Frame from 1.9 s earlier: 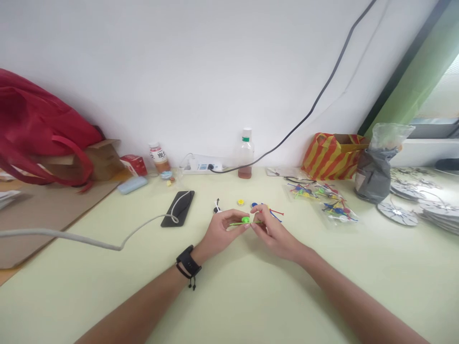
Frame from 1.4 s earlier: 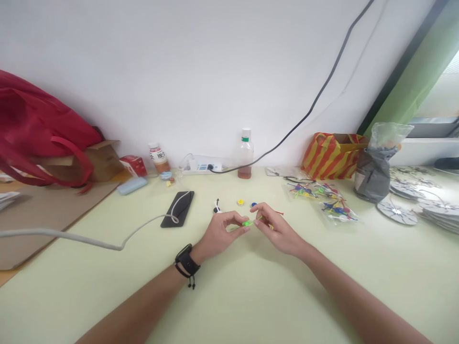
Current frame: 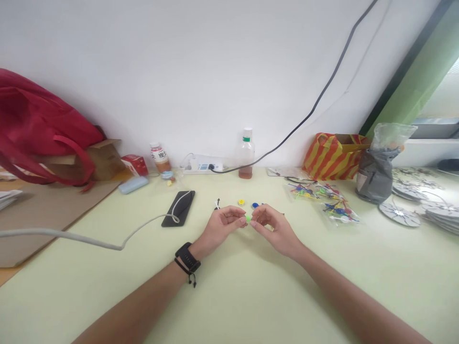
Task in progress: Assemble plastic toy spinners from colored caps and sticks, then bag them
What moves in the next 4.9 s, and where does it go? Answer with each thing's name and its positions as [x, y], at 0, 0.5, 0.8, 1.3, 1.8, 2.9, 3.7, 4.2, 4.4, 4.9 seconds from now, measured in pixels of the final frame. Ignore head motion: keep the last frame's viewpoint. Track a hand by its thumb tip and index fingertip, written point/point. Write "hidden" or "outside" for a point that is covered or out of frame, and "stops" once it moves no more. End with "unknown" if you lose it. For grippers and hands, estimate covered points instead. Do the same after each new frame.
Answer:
right hand: [252, 222]/[254, 220] [257, 219]/[256, 208] [256, 216]/[261, 224] [257, 220]/[254, 209] [256, 220]/[261, 229] [251, 227]/[249, 220] [254, 223]/[253, 215] [256, 227]/[250, 207] [257, 222]/[262, 236] [252, 228]/[250, 222]

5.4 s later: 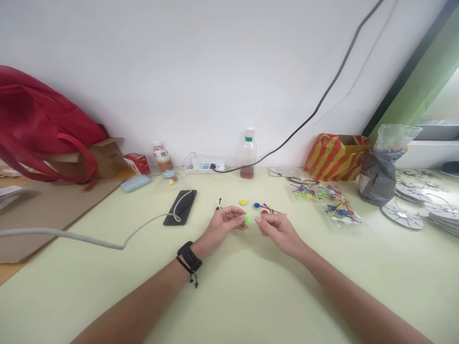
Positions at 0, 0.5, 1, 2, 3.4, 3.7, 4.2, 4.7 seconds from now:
green plastic spinner: [247, 222] [239, 207] [237, 205] [236, 212] [230, 209] [228, 208] [225, 206] [225, 206]
red plastic cap: [264, 212] [264, 212] [264, 212] [264, 212] [256, 225] [256, 222] [255, 219] [247, 219]
red plastic stick: [278, 212] [278, 212] [277, 212] [275, 206] [259, 223] [260, 220] [263, 220] [254, 216]
left hand: [247, 217]/[246, 215] [237, 206]/[238, 204] [221, 193]/[237, 201] [242, 216]/[238, 207] [233, 212]/[234, 205] [245, 222]/[251, 214] [243, 215]/[246, 212] [250, 222]/[251, 217]
right hand: [257, 217]/[268, 236] [280, 204]/[278, 206] [276, 211]/[274, 214] [280, 209]/[275, 210] [260, 227]/[256, 230] [260, 225]/[258, 227] [258, 224]/[254, 222] [259, 219]/[256, 223]

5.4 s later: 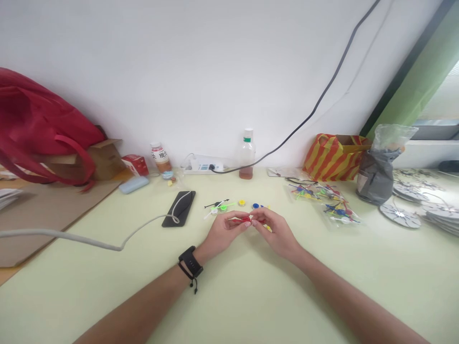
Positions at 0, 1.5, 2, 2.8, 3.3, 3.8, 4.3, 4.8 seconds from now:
red plastic stick: [242, 219] [247, 221] stops

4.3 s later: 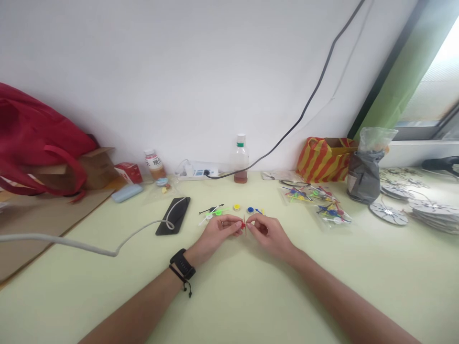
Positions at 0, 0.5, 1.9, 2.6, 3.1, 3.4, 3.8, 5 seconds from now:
red plastic cap: [242, 226] [242, 225] [235, 214] [233, 224] [222, 219] [221, 217] stops
red plastic stick: [245, 226] [245, 225] [236, 210] [236, 218] [218, 218] [222, 209] stops
yellow plastic cap: [237, 206] [237, 206] [237, 206] [237, 206] [237, 206] [237, 206] [237, 206] [238, 221]
yellow plastic stick: [261, 210] hidden [265, 221] [264, 215] [257, 202] [255, 209] [252, 213] [259, 213]
left hand: [242, 224]/[245, 223] [242, 223]/[243, 222] [232, 214]/[234, 209] [239, 225]/[240, 223] [240, 233]/[243, 231] [236, 230]/[238, 223] [239, 233]/[242, 223] [244, 234]/[242, 219]
right hand: [251, 226]/[248, 229] [252, 227]/[246, 216] [268, 220]/[267, 223] [268, 216]/[267, 218] [264, 216]/[257, 217] [263, 217]/[254, 216] [256, 224]/[244, 216] [257, 211]/[258, 215]

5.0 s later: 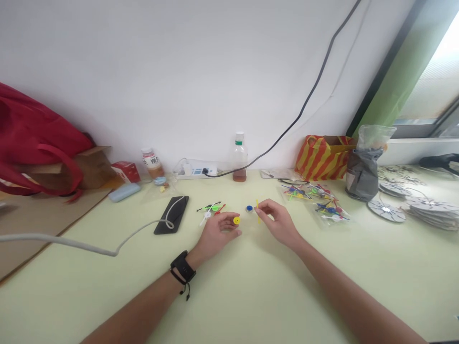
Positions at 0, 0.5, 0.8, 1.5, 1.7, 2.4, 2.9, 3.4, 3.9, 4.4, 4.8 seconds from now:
yellow plastic cap: [237, 220] [240, 220] [241, 220] [241, 223] [242, 223] [245, 224] [242, 221] [244, 220] [241, 224] stops
yellow plastic stick: [257, 211] [244, 219] [242, 221] [241, 224] [241, 224] [248, 231] [245, 224] stops
left hand: [243, 233]/[240, 218] [246, 230]/[244, 216] [244, 226]/[244, 216] [244, 228]/[244, 221] [245, 229]/[244, 223] [245, 230]/[244, 221] [243, 225]/[241, 218] [243, 225]/[242, 219] [241, 223]/[241, 221] stops
right hand: [256, 210]/[257, 213] [251, 216]/[248, 216] [249, 219]/[246, 219] [251, 219]/[249, 215] [250, 220]/[249, 214] [254, 214]/[252, 203] [254, 216]/[266, 235] [250, 222]/[250, 220] [252, 221]/[254, 235] [247, 226]/[247, 222] [252, 218]/[260, 239]

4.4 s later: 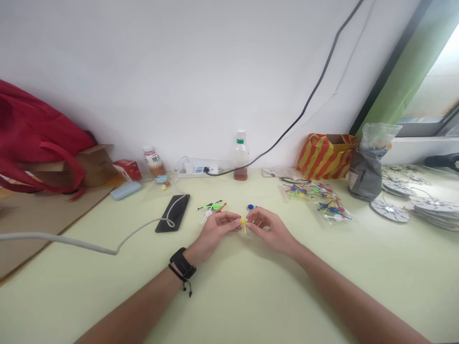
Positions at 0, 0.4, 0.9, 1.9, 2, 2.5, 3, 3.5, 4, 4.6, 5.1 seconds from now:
yellow plastic cap: [243, 222] [241, 221] [243, 222] [236, 211] [237, 211] [233, 213] [235, 216] [233, 218] [235, 207] stops
yellow plastic stick: [245, 225] [244, 222] [243, 225] [232, 212] [232, 212] [229, 218] [230, 212] [236, 220] [236, 207] stops
blue plastic cap: [250, 206] [250, 206] [250, 206] [250, 206] [250, 206] [250, 206] [250, 206] [250, 206] [250, 206] [238, 224] [236, 218]
blue plastic stick: [261, 210] [261, 210] [261, 210] [261, 210] [263, 212] [269, 208] [264, 208] [261, 206] [255, 208] [250, 226] [257, 217]
left hand: [242, 221]/[243, 219] [241, 221]/[242, 218] [243, 223]/[243, 219] [235, 213]/[235, 208] [234, 213]/[235, 208] [230, 207]/[232, 210] [239, 221]/[236, 217] [235, 222]/[237, 216] [242, 232]/[243, 216] [242, 229]/[241, 225] [240, 223]/[238, 216]
right hand: [248, 224]/[248, 221] [253, 216]/[261, 237] [246, 224]/[246, 219] [271, 216]/[267, 214] [270, 217]/[266, 217] [271, 212]/[266, 207] [267, 211]/[261, 209] [268, 210]/[259, 210] [267, 217]/[253, 214] [258, 227]/[249, 233] [259, 219]/[246, 215]

